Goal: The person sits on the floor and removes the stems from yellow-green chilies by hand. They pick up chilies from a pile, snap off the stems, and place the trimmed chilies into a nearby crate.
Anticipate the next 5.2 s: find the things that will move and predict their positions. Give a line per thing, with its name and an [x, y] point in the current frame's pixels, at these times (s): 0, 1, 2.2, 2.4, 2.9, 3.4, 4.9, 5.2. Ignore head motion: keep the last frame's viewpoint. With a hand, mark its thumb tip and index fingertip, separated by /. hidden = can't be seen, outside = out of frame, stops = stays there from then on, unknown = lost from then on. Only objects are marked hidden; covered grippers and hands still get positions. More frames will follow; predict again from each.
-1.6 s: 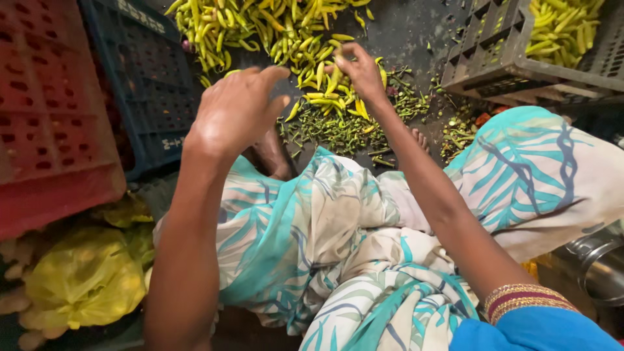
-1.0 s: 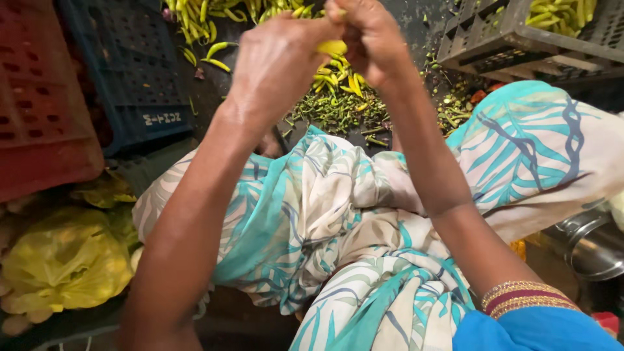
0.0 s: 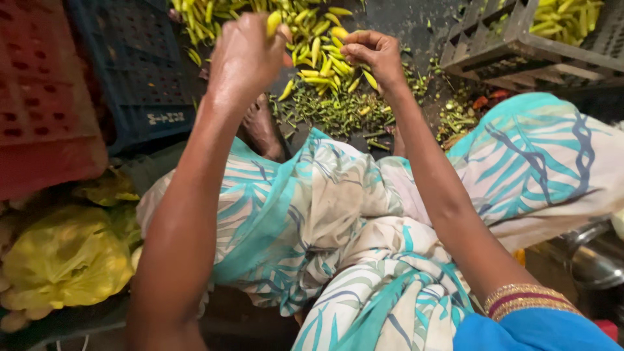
bunch of yellow-green chilies: [274, 23] [331, 70] [338, 50] [332, 58] [319, 29] [318, 44] [288, 18] [318, 39]
left hand: [287, 29]/[275, 38] [338, 75]/[324, 71] [349, 60]/[339, 50] [333, 68]/[327, 50] [326, 39]/[310, 17] [322, 61]/[312, 41] [307, 23]/[305, 21] [334, 46]/[321, 42]
right hand: [351, 47]/[348, 41] [361, 44]/[357, 54] [360, 30]/[352, 35] [373, 51]/[369, 59] [363, 86]/[361, 78] [334, 42]/[338, 36] [344, 25]/[334, 22] [342, 17]/[331, 22]

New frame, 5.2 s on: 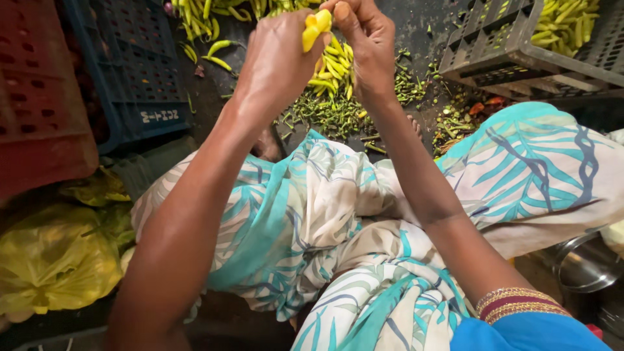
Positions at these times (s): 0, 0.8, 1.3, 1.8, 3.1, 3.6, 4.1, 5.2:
bunch of yellow-green chilies: [315, 27] [312, 21] [309, 26] [315, 25] [338, 73] [311, 32] [297, 13] [309, 16]
left hand: [331, 35]/[318, 31] [324, 18]/[307, 7] [322, 39]/[309, 18] [321, 34]/[311, 10] [316, 81]/[337, 61] [316, 41]/[297, 23] [311, 12]/[291, 8] [331, 37]/[313, 18]
right hand: [341, 5]/[329, 10] [353, 56]/[351, 52] [342, 13]/[339, 20] [356, 89]/[357, 78] [340, 52]/[354, 69] [363, 86]/[362, 83] [374, 61]/[372, 54] [350, 15]/[347, 13]

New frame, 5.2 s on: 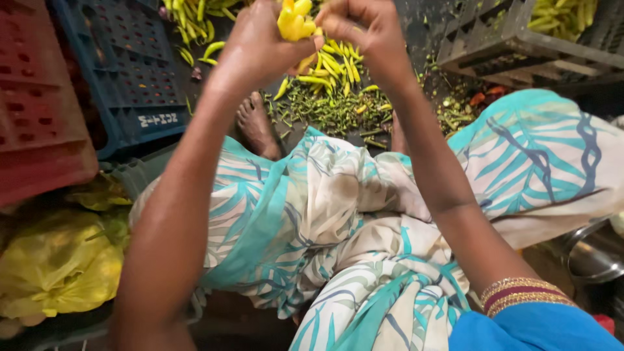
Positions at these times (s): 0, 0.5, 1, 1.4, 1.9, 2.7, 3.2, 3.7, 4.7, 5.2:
bunch of yellow-green chilies: [295, 20] [282, 19] [282, 16] [300, 33] [298, 31] [302, 20] [310, 31] [307, 26] [353, 28] [378, 30]
left hand: [318, 40]/[299, 22] [301, 25]/[289, 27] [305, 23]/[298, 27] [322, 49]/[301, 13] [309, 48]/[307, 17] [326, 27]/[317, 27] [308, 47]/[298, 20] [305, 40]/[290, 24] unknown
right hand: [335, 18]/[333, 15] [369, 86]/[365, 83] [342, 53]/[333, 44] [332, 22]/[326, 27] [378, 65]/[373, 60] [336, 4]/[333, 4] [373, 87]/[372, 82] [361, 76]/[363, 69] unknown

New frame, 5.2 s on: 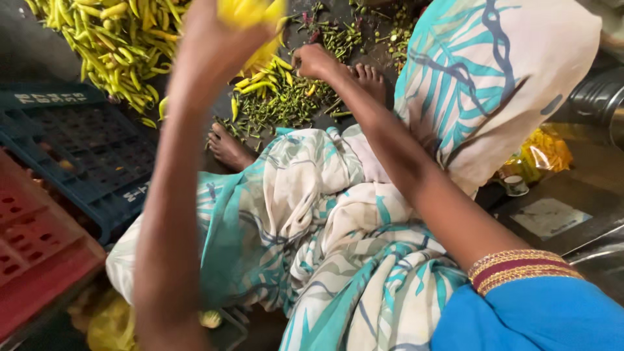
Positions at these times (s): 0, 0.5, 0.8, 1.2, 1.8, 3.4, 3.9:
yellow-green chili: hidden hidden hidden hidden hidden [261, 52] [197, 62]
right hand: [308, 68]/[300, 61] [302, 49]/[301, 40] [303, 30]/[292, 19] [277, 29]/[274, 25] [183, 18]/[184, 13] [278, 70]/[259, 65] [210, 69]/[212, 52]

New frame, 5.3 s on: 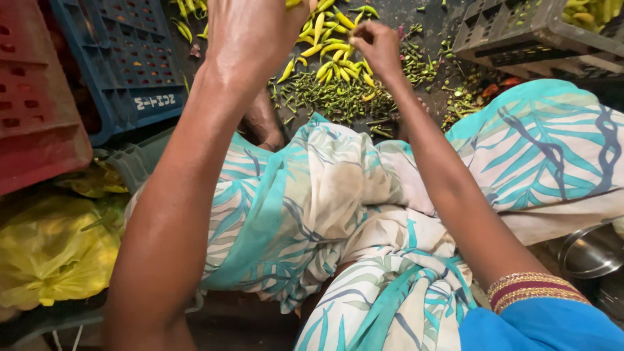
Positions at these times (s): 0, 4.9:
left hand: [309, 7]/outside outside/[265, 12]
right hand: [352, 37]/[350, 34] [352, 49]/[352, 47]

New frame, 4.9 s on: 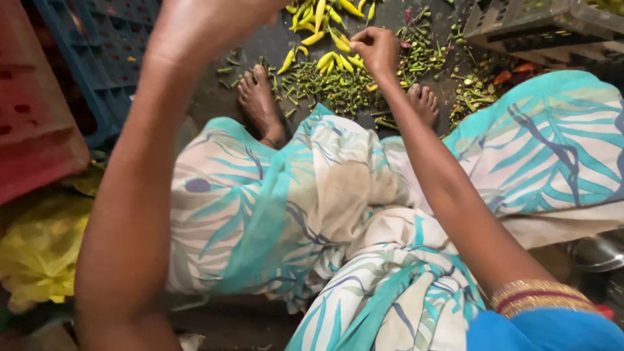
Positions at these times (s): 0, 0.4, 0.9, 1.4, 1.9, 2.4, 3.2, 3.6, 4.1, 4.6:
bunch of yellow-green chilies: hidden [267, 35] [282, 61] [296, 81] [273, 54] [279, 69] [256, 41] [255, 54] [280, 63] [243, 52]
yellow-green chili: [340, 41] [292, 34] [302, 70] hidden hidden hidden hidden hidden hidden hidden
left hand: [276, 1]/[261, 18] [286, 29]/[293, 27] [301, 62]/[311, 66] [308, 98]/[300, 89] [291, 55]/[293, 53] [294, 61]/[296, 69] [275, 46]/[273, 33] [277, 55]/[273, 49] [297, 68]/[295, 60] [267, 49]/[254, 43]
right hand: [354, 46]/[353, 44] [305, 43]/[307, 39] [314, 36]/[303, 52] [387, 44]/[394, 32] [382, 48]/[381, 46] [322, 79]/[317, 65] [360, 48]/[356, 46] [332, 60]/[321, 50] [301, 51]/[299, 53] [304, 67]/[297, 65]

